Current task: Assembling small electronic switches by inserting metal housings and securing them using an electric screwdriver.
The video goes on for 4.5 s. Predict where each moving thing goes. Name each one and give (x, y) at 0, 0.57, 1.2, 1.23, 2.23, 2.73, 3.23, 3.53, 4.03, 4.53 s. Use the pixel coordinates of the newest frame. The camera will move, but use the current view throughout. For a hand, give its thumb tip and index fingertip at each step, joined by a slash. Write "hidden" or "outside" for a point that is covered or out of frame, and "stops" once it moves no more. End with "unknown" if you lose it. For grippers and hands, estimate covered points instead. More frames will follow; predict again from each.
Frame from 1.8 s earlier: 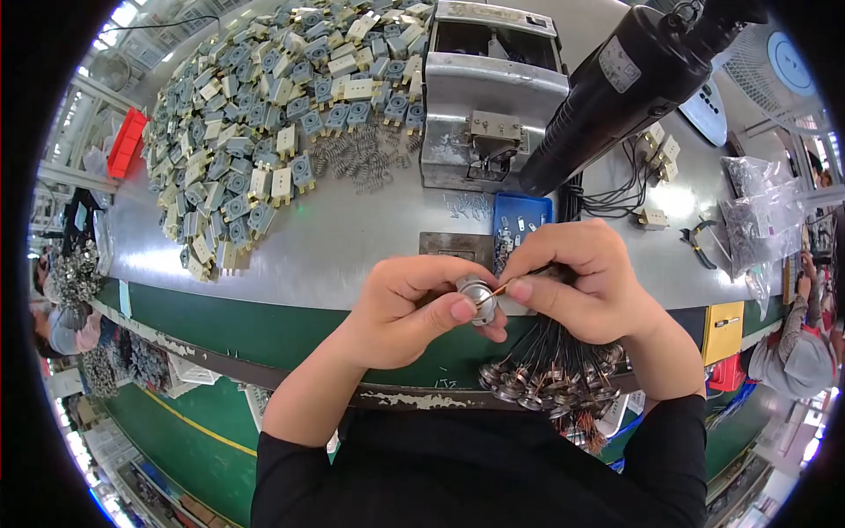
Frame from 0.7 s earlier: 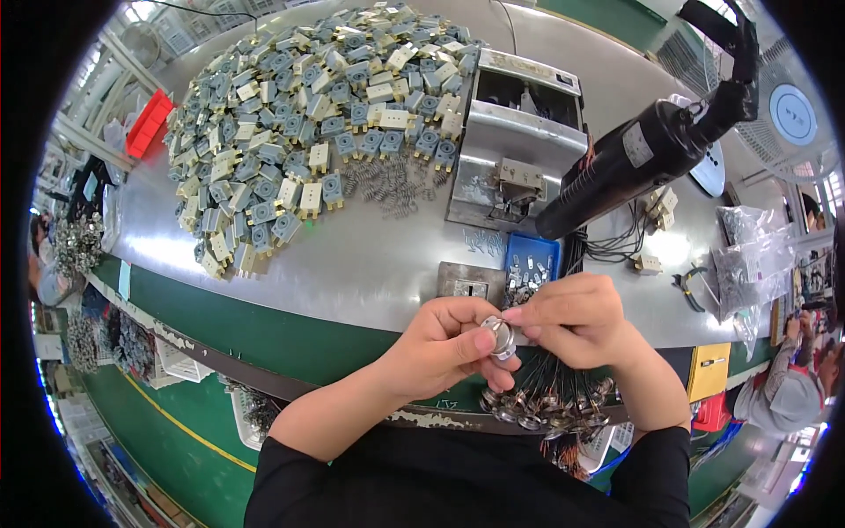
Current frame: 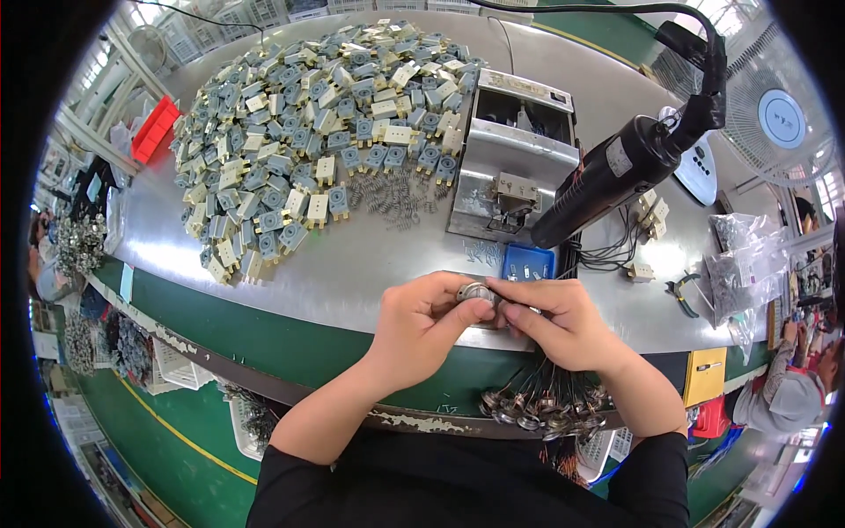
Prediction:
round metal housing with black lead: (478, 300) (481, 303) (540, 295) (544, 292) (567, 309) (591, 314) (603, 301) (579, 297) (574, 285) (567, 274)
grey and cream switch block: (292, 236) (292, 236) (335, 257) (338, 259) (407, 266) (425, 289) (485, 300) (480, 301) hidden hidden
left hand: (485, 305)/(484, 289) (475, 304)/(486, 288) (342, 272)/(323, 256) (345, 273)/(325, 254) (410, 289)/(398, 249) (433, 297)/(430, 274) (474, 310)/(478, 277) (467, 314)/(486, 281) (492, 318)/(497, 289) (490, 304)/(490, 284)
right hand: (513, 311)/(486, 280) (513, 322)/(485, 285) (553, 299)/(556, 292) (555, 300)/(556, 291) (539, 302)/(537, 290) (552, 299)/(548, 289) (566, 293)/(566, 289) (551, 290)/(546, 285) (551, 288)/(546, 285) (546, 282)/(546, 282)

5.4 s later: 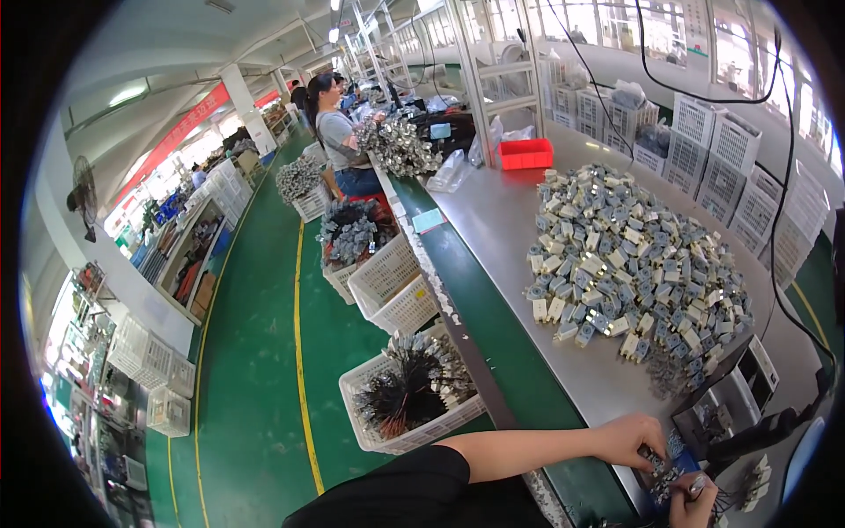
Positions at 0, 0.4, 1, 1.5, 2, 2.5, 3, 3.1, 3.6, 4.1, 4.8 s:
round metal housing with black lead: (696, 487) (673, 489) (672, 491) (674, 492) (683, 480) (711, 472) (671, 463) (668, 460) (658, 453) (650, 463) (652, 462)
left hand: (643, 473)/(658, 459) (585, 350)/(595, 335) (573, 339)/(579, 320) (643, 391)/(648, 384) (658, 422)/(669, 420) (646, 460)/(656, 452) (644, 465)/(653, 457) (643, 466)/(654, 456) (653, 463)/(671, 445) (640, 470)/(660, 455) (640, 470)/(658, 458)
right hand: (681, 489)/(681, 483) (673, 492)/(669, 489) (674, 495)/(671, 493) (675, 495)/(673, 491) (689, 491)/(678, 491) (709, 478)/(701, 473) (678, 477)/(683, 467) (674, 477)/(679, 467) (667, 471)/(672, 463) (658, 479)/(662, 471) (667, 479)/(668, 464)

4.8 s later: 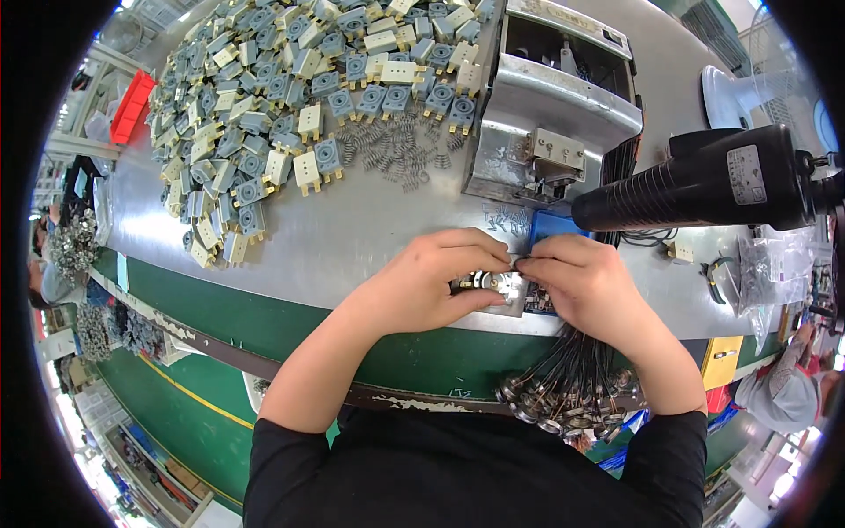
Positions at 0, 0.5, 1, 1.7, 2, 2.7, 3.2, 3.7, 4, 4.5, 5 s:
black electric screwdriver: (706, 182) (706, 182) (706, 182) (706, 182) (706, 182) (699, 152) (702, 93) (691, 82) (700, 113) (675, 228) (668, 242)
right hand: (547, 281)/(528, 266) (554, 287)/(532, 269) (542, 269)/(534, 262) (524, 273)/(516, 252) (519, 275)/(517, 255) (791, 228)/(641, 78) (810, 146)/(660, 18) (796, 121)/(647, 23) (820, 178)/(643, 30) (781, 335)/(609, 112) (766, 351)/(607, 121)

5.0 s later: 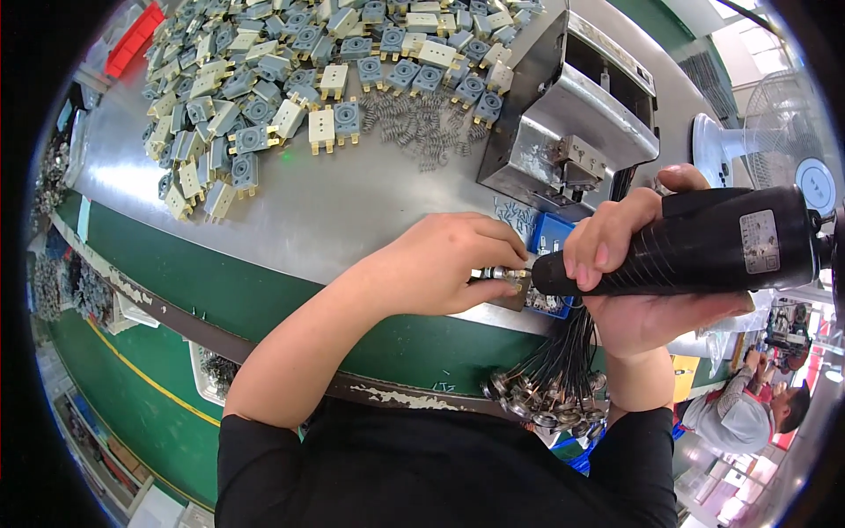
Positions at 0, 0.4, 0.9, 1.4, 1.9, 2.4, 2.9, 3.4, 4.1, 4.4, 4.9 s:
black electric screwdriver: (689, 244) (685, 273) (677, 282) (721, 158) (706, 147) (712, 211) (670, 217) (668, 219) (661, 261) (694, 241) (636, 165)
round metal housing with black lead: (499, 273) (499, 272) (498, 271) (500, 274) (498, 275) (501, 269) (498, 271) (496, 270) (492, 270) (499, 271) (498, 290)
grey and cream switch block: (482, 273) (482, 272) (482, 271) (480, 273) (478, 274) (483, 270) (485, 272) (483, 273) (481, 274) (481, 271) (480, 293)
left hand: (504, 293)/(515, 268) (504, 290)/(516, 269) (507, 290)/(515, 268) (499, 291)/(514, 269) (498, 291)/(512, 268) (506, 288)/(516, 263) (509, 294)/(510, 264) (511, 296)/(511, 265) (508, 296)/(510, 265) (506, 298)/(515, 266) (495, 306)/(509, 285)
right hand: (765, 326)/(653, 142) (740, 378)/(657, 207) (727, 391)/(637, 212) (807, 223)/(713, 80) (791, 199)/(698, 79) (807, 276)/(673, 94) (758, 308)/(619, 110) (755, 311)/(609, 110) (667, 369)/(590, 178) (779, 362)/(651, 99) (659, 231)/(645, 128)

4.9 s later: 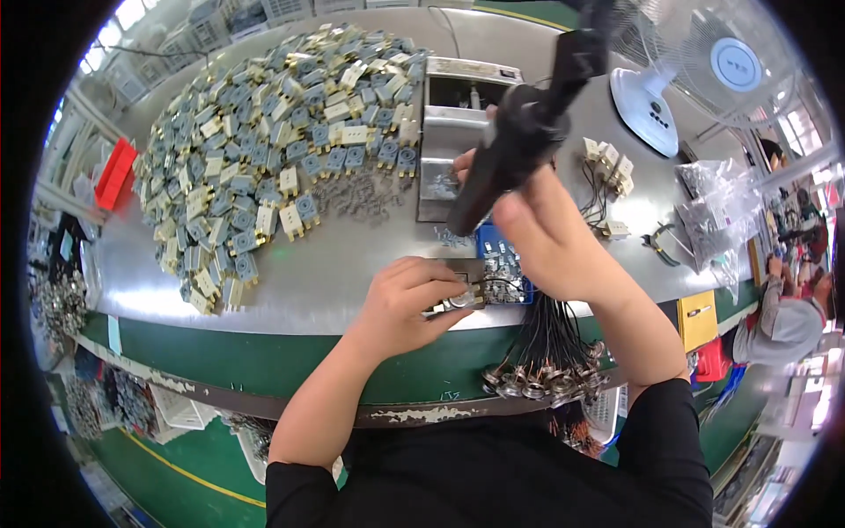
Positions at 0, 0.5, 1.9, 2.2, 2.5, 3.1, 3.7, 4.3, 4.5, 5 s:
black electric screwdriver: (512, 152) (581, 132) stops
round metal housing with black lead: hidden hidden hidden hidden hidden (607, 343) (567, 327) (442, 270) (438, 276) (483, 279)
left hand: (462, 313)/(462, 290) (457, 311)/(453, 289) (519, 383)/(524, 370) (523, 387)/(530, 368) (521, 383)/(527, 368) (524, 373)/(530, 363) (563, 348)/(565, 302) (463, 287)/(449, 280) (454, 285)/(445, 281) (467, 290)/(470, 267)
right hand: (503, 194)/(489, 123) (484, 319)/(468, 279) (572, 254)/(572, 246) (564, 271)/(568, 276) (577, 274)/(577, 288) (606, 300)/(599, 292) (588, 268)/(584, 278) (493, 276)/(488, 270) (496, 281)/(495, 277) (517, 277)/(517, 274)

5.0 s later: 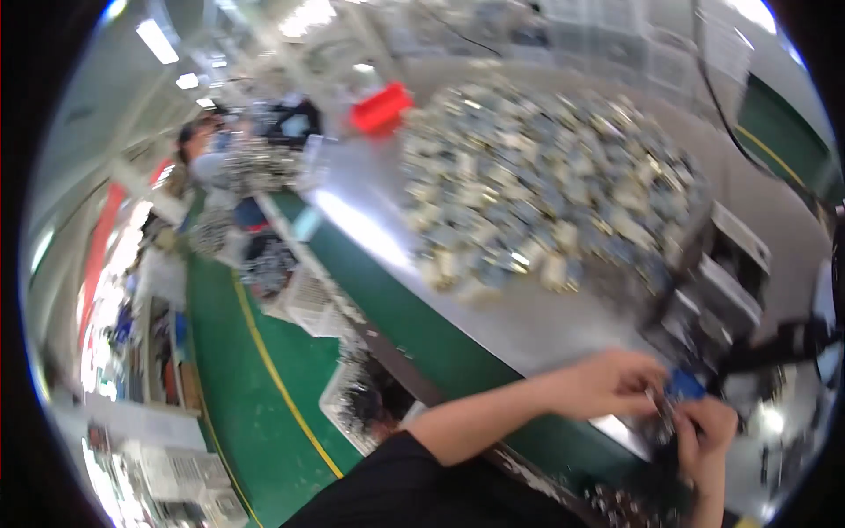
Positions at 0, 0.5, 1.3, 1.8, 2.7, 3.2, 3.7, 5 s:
round metal housing with black lead: (656, 407) (654, 410) (650, 432) (645, 397) (647, 405) (641, 421) (654, 407) (653, 418)
grey and cream switch block: (554, 271) (554, 271) (554, 271) (554, 271) (554, 271) (554, 271) (554, 271) (596, 365)
left hand: (644, 408)/(656, 392) (651, 409)/(669, 398) (643, 442)/(651, 433) (652, 398)/(655, 400) (648, 410)/(652, 406) (640, 431)/(634, 438) (656, 411)/(655, 419) (581, 349)/(612, 332)
right hand: (676, 419)/(678, 417) (679, 410)/(679, 407) (653, 415)/(663, 406) (662, 420)/(659, 387) (660, 431)/(659, 403) (657, 435)/(652, 417) (660, 433)/(662, 407) (671, 424)/(676, 420)

